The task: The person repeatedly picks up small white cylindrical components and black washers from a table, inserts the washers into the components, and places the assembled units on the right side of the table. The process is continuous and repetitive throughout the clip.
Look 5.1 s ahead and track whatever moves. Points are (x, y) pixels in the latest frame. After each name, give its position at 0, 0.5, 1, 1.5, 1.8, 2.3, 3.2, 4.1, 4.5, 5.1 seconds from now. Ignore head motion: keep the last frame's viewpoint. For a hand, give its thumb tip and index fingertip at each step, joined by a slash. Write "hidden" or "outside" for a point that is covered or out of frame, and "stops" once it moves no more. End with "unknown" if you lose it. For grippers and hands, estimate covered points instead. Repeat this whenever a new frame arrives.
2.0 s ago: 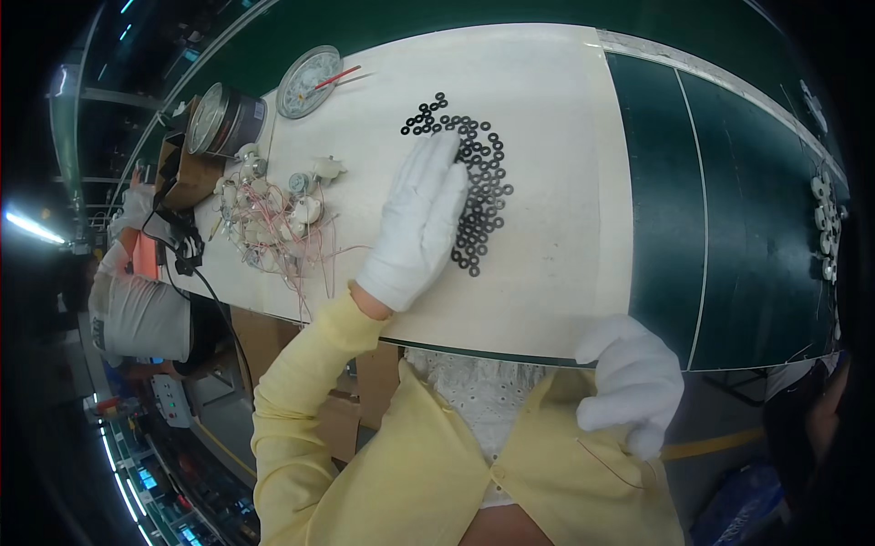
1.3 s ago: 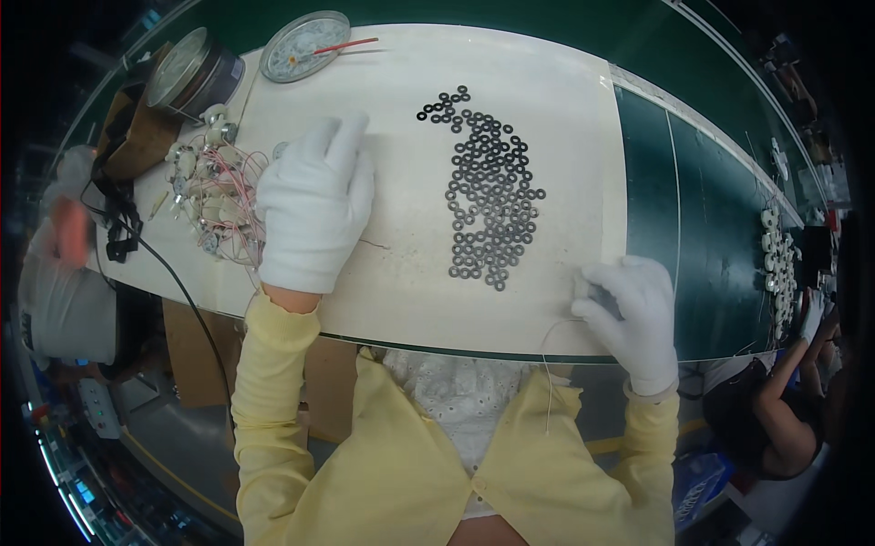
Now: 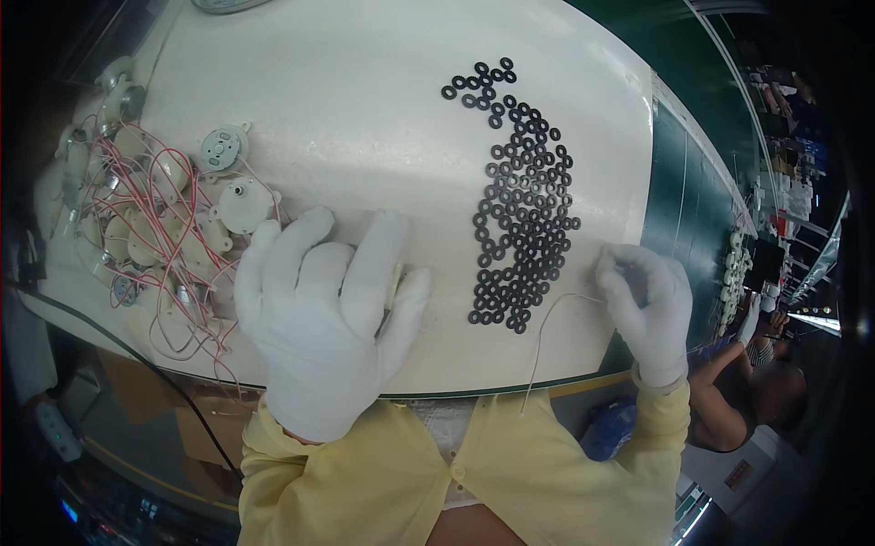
white geared motor with wires: (615, 277) (726, 286) (559, 338) (538, 329) (520, 327) (615, 292) (663, 247) stops
white geared motor with wires: (395, 283) (394, 280) (393, 281) (398, 286) (401, 288) (403, 290) (396, 329) (568, 339) (603, 339) (577, 306)
white geared motor with wires: (223, 147) (223, 147) (223, 147) (223, 147) (223, 147) (223, 147) (223, 147) (223, 147) (299, 195) (409, 265)
left hand: (392, 278)/(391, 217) (399, 268)/(397, 216) (391, 271)/(396, 213) (393, 273)/(398, 214) (396, 273)/(399, 214) (397, 281)/(400, 228) (363, 334)/(349, 265) (551, 360)/(570, 326) (264, 161)/(252, 113) (385, 258)/(393, 223)
right hand: (602, 282)/(617, 248) (718, 294)/(724, 272) (530, 353)/(566, 308) (544, 348)/(559, 314) (549, 343)/(535, 322) (620, 306)/(629, 275) (651, 337)/(657, 313) (601, 403)/(517, 411) (587, 346)/(600, 326) (580, 309)/(578, 274)

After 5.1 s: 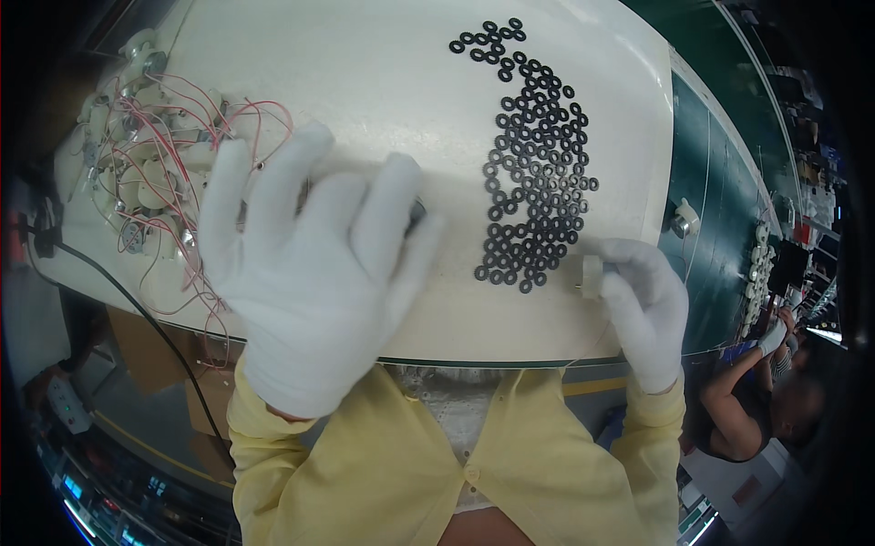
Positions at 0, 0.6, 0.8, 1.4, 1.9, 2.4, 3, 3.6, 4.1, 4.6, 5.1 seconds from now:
white geared motor with wires: (596, 277) (577, 262) (573, 261) (591, 276) (639, 253) (629, 293) (682, 234) (688, 214) stops
white geared motor with wires: (413, 214) (424, 278) (426, 277) (422, 280) (416, 271) (400, 272) (399, 272) (410, 274) (603, 370) (681, 374) (605, 300)
white geared motor with wires: (265, 182) (265, 182) (265, 182) (265, 182) (265, 182) (265, 182) (265, 182) (265, 182) (265, 182) (283, 172) (368, 227)
left hand: (391, 211)/(398, 170) (428, 282)/(416, 233) (429, 282)/(417, 232) (419, 281)/(414, 234) (409, 275)/(409, 226) (402, 276)/(407, 225) (392, 275)/(394, 226) (413, 284)/(410, 241) (497, 373)/(496, 361) (292, 170)/(280, 137) (368, 228)/(376, 177)
right hand: (599, 283)/(598, 247) (572, 274)/(591, 245) (562, 269)/(592, 250) (562, 281)/(599, 278) (635, 282)/(633, 263) (610, 309)/(642, 289) (670, 248)/(689, 228) (703, 280)/(716, 244) (633, 399)/(556, 300) (654, 427)/(637, 397) (564, 324)/(613, 297)

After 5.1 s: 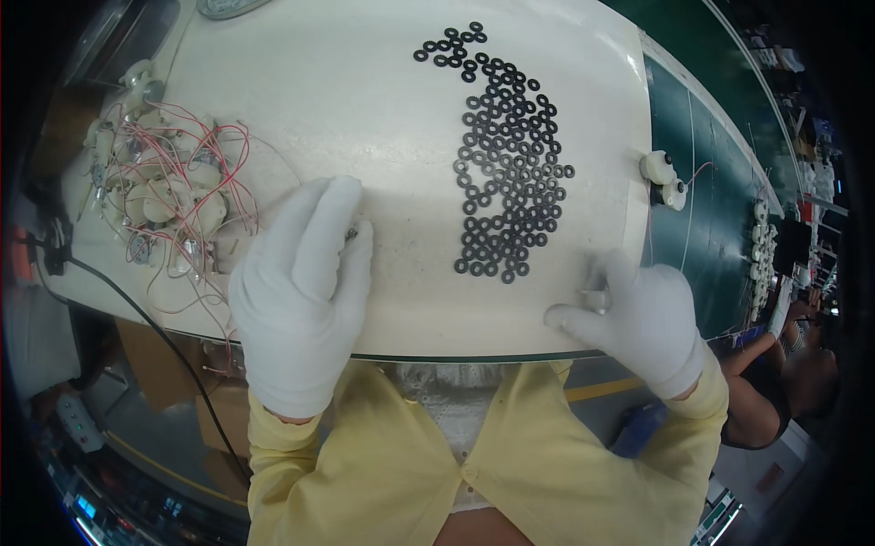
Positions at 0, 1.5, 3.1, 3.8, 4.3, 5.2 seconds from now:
white geared motor with wires: (597, 291) (588, 272) (596, 267) (660, 213) stops
white geared motor with wires: (351, 232) (364, 235) (362, 235) (287, 262) (412, 261) (595, 264)
left hand: (353, 234)/(354, 184) (360, 234)/(362, 179) (362, 236)/(364, 179) (301, 255)/(276, 201) (374, 376)/(379, 354) (239, 124)/(229, 112)
right hand: (558, 318)/(605, 287) (592, 295)/(591, 249) (626, 293)/(598, 266) (631, 314)/(654, 287) (622, 288)/(667, 252) (590, 282)/(600, 241)

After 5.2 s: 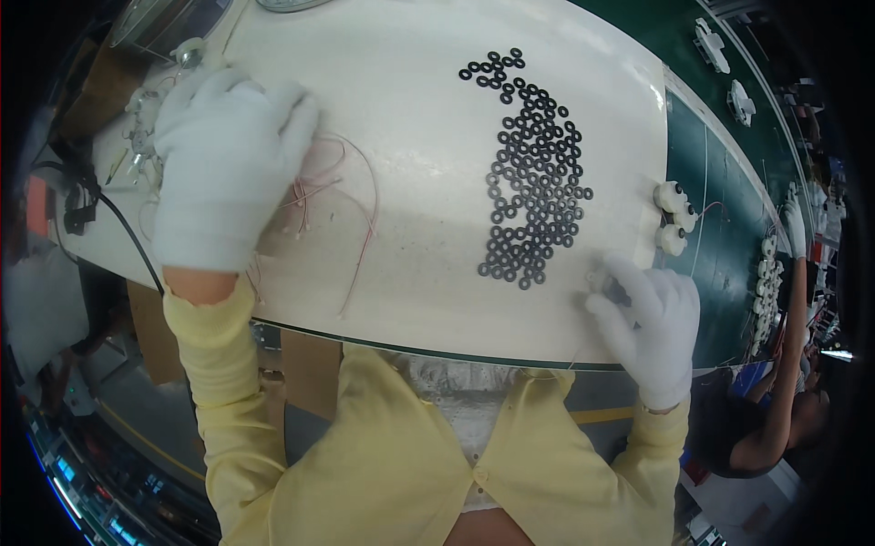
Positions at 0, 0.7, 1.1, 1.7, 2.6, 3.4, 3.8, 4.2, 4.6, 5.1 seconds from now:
white geared motor with wires: (607, 281) (602, 265) (597, 270) (597, 243) (636, 282) (662, 230) (660, 217) (687, 212) stops
white geared motor with wires: hidden (393, 238) (386, 229) (343, 320) (340, 330) (340, 328) (346, 328) (364, 343) (522, 332) (622, 317)
left hand: (294, 111)/(286, 99) (386, 252)/(392, 203) (399, 260)/(410, 211) (344, 306)/(348, 256) (310, 327)/(332, 249) (317, 310)/(325, 248) (322, 313)/(334, 245) (350, 355)/(353, 311) (518, 322)/(511, 329) (261, 240)/(252, 211)
right hand: (600, 299)/(613, 260) (602, 279)/(609, 246) (593, 285)/(606, 250) (603, 269)/(592, 233) (634, 329)/(619, 302) (647, 240)/(684, 195) (644, 212)/(658, 179) (690, 204)/(697, 156) (533, 226)/(452, 288) (592, 339)/(603, 292)

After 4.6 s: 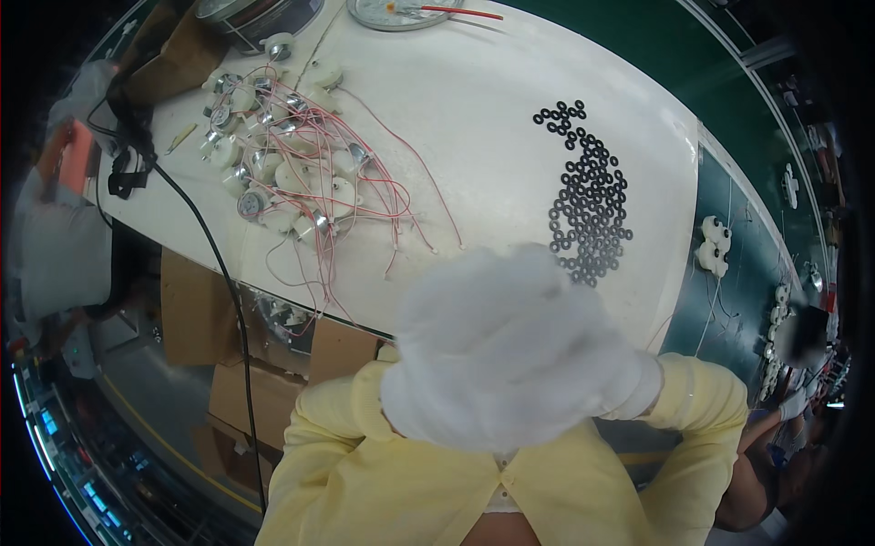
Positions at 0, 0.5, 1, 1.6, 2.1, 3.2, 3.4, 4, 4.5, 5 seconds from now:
white geared motor with wires: (536, 354) (645, 345) (628, 321) (651, 265) (642, 252) (643, 254) (644, 253) (639, 274) (698, 306) (672, 301)
white geared motor with wires: hidden hidden (392, 270) (358, 309) (288, 299) (287, 299) (289, 299) (281, 299) (271, 302) (272, 296)
left hand: (572, 330)/(567, 334) (330, 240)/(328, 211) (405, 274)/(405, 236) (350, 303)/(363, 266) (240, 281)/(283, 229) (240, 280)/(279, 224) (242, 282)/(285, 231) (274, 294)/(281, 269) (246, 274)/(274, 243) (234, 273)/(270, 233)
right hand: (577, 259)/(508, 304) (617, 366)/(630, 323) (619, 334)/(632, 295) (669, 269)/(659, 249) (655, 279)/(653, 251) (656, 277)/(648, 257) (661, 274)/(648, 257) (650, 301)/(646, 267) (711, 311)/(688, 274) (685, 304)/(668, 274)

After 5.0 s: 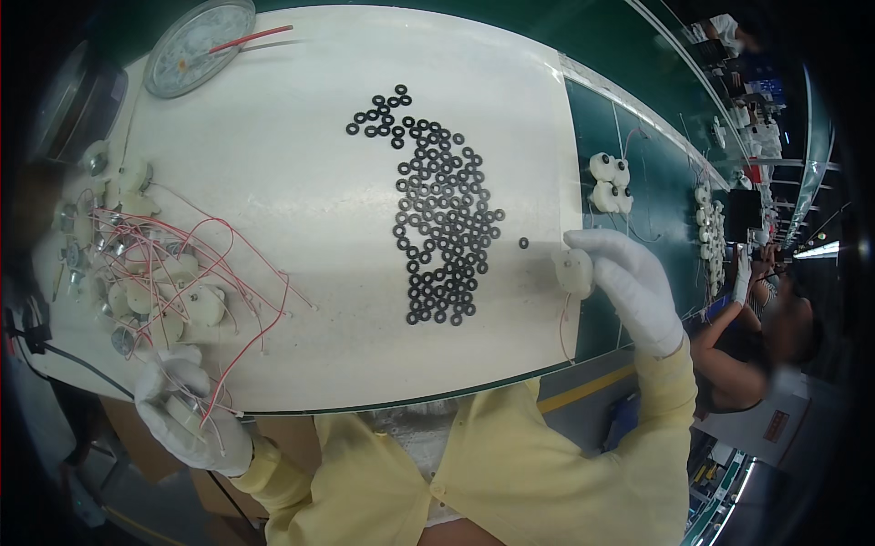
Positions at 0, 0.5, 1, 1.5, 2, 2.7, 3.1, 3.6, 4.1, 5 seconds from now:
white geared motor with wires: (574, 272) (541, 242) (549, 264) (626, 276) (671, 246) (637, 189) (639, 201) stops
white geared motor with wires: (185, 412) (189, 419) (191, 418) (183, 407) (175, 398) (227, 386) (268, 411) (361, 453) (483, 389) (427, 327)
black washer: (524, 243) (524, 243) (575, 253) (627, 266) (678, 239) (639, 181) hidden hidden hidden hidden
left hand: (145, 408)/(156, 353) (166, 413)/(161, 368) (165, 402)/(159, 369) (147, 404)/(161, 350) (170, 382)/(130, 368) (210, 377)/(185, 348) (326, 492)/(280, 444) (317, 456)/(268, 427) (257, 314)/(231, 288) (205, 323)/(194, 320)
right hand: (593, 265)/(565, 234) (553, 263)/(544, 229) (557, 280)/(553, 262) (641, 259)/(591, 243) (688, 224)/(646, 218) (642, 176)/(640, 153) (689, 164)/(668, 120) (340, 390)/(292, 417) (489, 401)/(420, 360) (444, 362)/(391, 285)

